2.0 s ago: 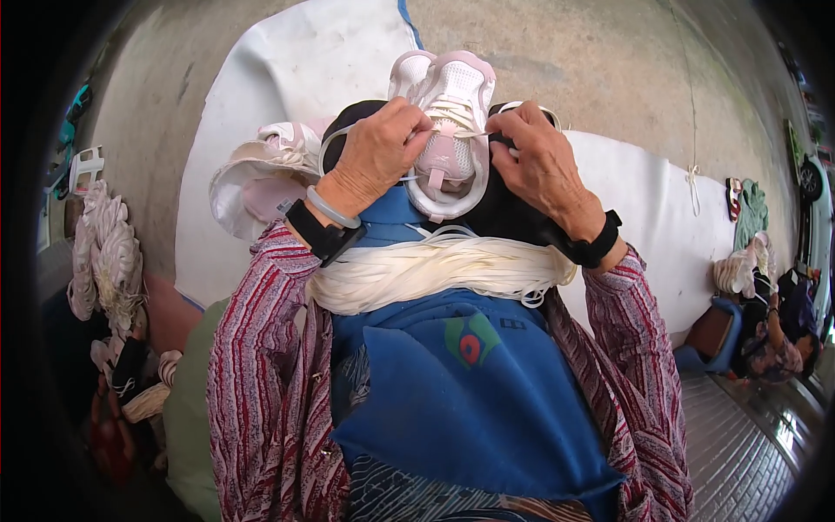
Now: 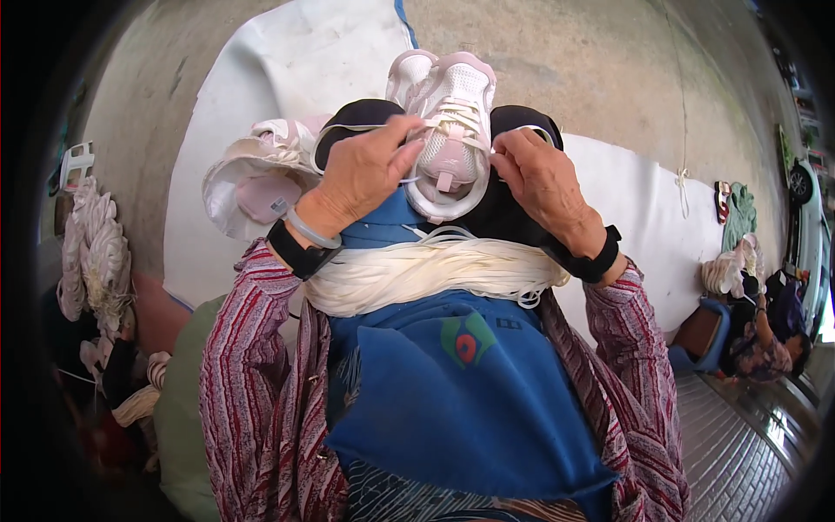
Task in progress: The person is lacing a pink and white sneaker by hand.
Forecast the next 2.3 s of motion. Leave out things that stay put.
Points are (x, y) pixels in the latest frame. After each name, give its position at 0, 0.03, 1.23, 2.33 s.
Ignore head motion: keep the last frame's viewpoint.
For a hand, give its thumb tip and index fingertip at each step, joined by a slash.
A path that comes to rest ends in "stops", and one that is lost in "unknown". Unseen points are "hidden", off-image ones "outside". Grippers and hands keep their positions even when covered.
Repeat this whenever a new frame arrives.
pink and white sneaker: (451, 137) (452, 137) (454, 136) (456, 118)
left hand: (427, 157)/(443, 129) (421, 149)/(429, 121) (427, 139)/(415, 121) (429, 135)/(424, 120)
right hand: (498, 159)/(506, 153) (494, 156)/(501, 150) (480, 193)/(471, 170) (461, 147)/(465, 144)

